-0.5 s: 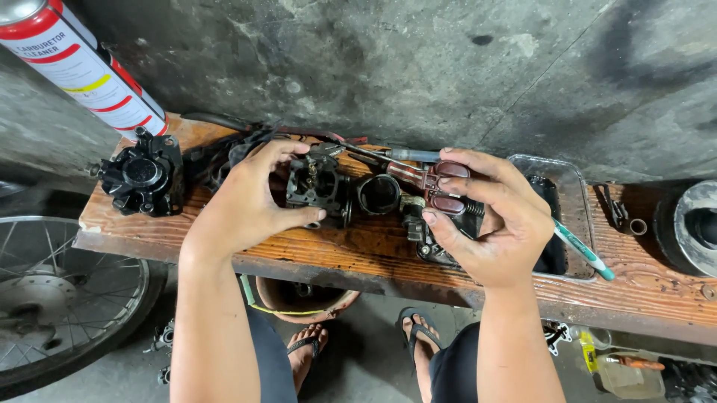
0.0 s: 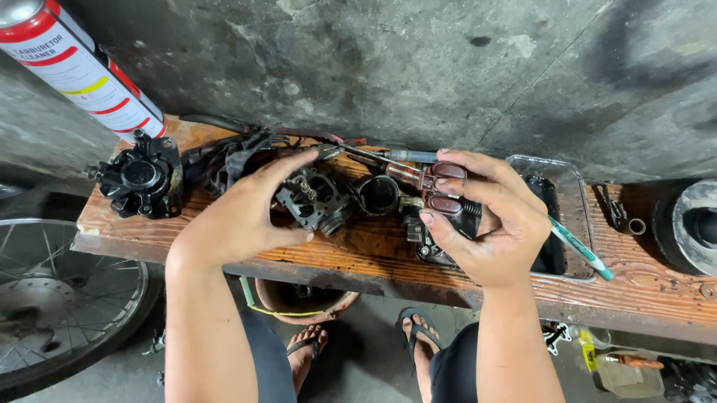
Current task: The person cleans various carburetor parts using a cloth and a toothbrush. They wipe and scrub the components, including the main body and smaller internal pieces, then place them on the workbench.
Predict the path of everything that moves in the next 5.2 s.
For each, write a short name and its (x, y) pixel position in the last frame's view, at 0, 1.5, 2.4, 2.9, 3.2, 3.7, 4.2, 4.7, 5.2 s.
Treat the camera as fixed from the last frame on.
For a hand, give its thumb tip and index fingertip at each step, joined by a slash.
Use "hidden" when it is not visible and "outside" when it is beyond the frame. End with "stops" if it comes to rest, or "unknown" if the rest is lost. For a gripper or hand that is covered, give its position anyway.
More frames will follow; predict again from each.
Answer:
dark metal carburetor body: (313, 200) (374, 229) (400, 222) (396, 220) stops
reddish-brown carburetor float: (444, 188) (444, 195) (423, 216) (419, 214) (417, 214) stops
left hand: (310, 238)/(319, 152) (388, 272)/(369, 211) (422, 257)/(404, 158) (418, 253)/(400, 154) (422, 252)/(397, 156) (420, 251)/(398, 155) (417, 248)/(397, 154) (416, 248)/(398, 154) (408, 249)/(397, 154)
right hand: (427, 207)/(444, 186) (428, 217)/(445, 194) (410, 243)/(431, 201) (407, 241)/(429, 196) (405, 240)/(428, 196) (402, 240)/(425, 196) (400, 236)/(422, 195) (402, 235)/(421, 195) (402, 233)/(416, 199)

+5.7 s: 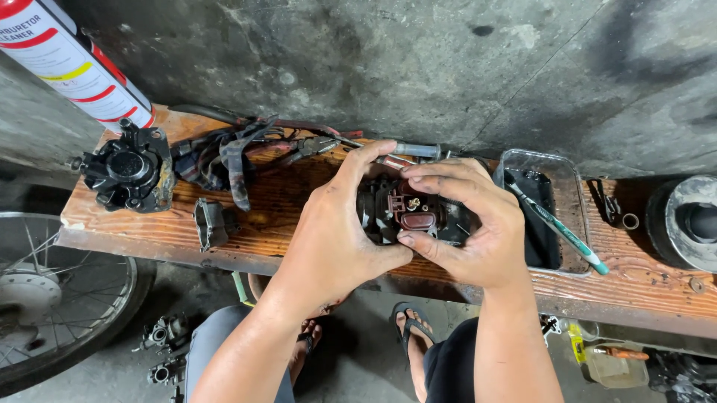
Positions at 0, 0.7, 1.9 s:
reddish-brown carburetor float: (412, 205) (413, 205) (396, 196)
left hand: (402, 248)/(396, 146) (406, 246)/(397, 146) (405, 238)/(379, 141)
right hand: (397, 233)/(417, 186) (401, 237)/(412, 186) (422, 215)/(429, 164)

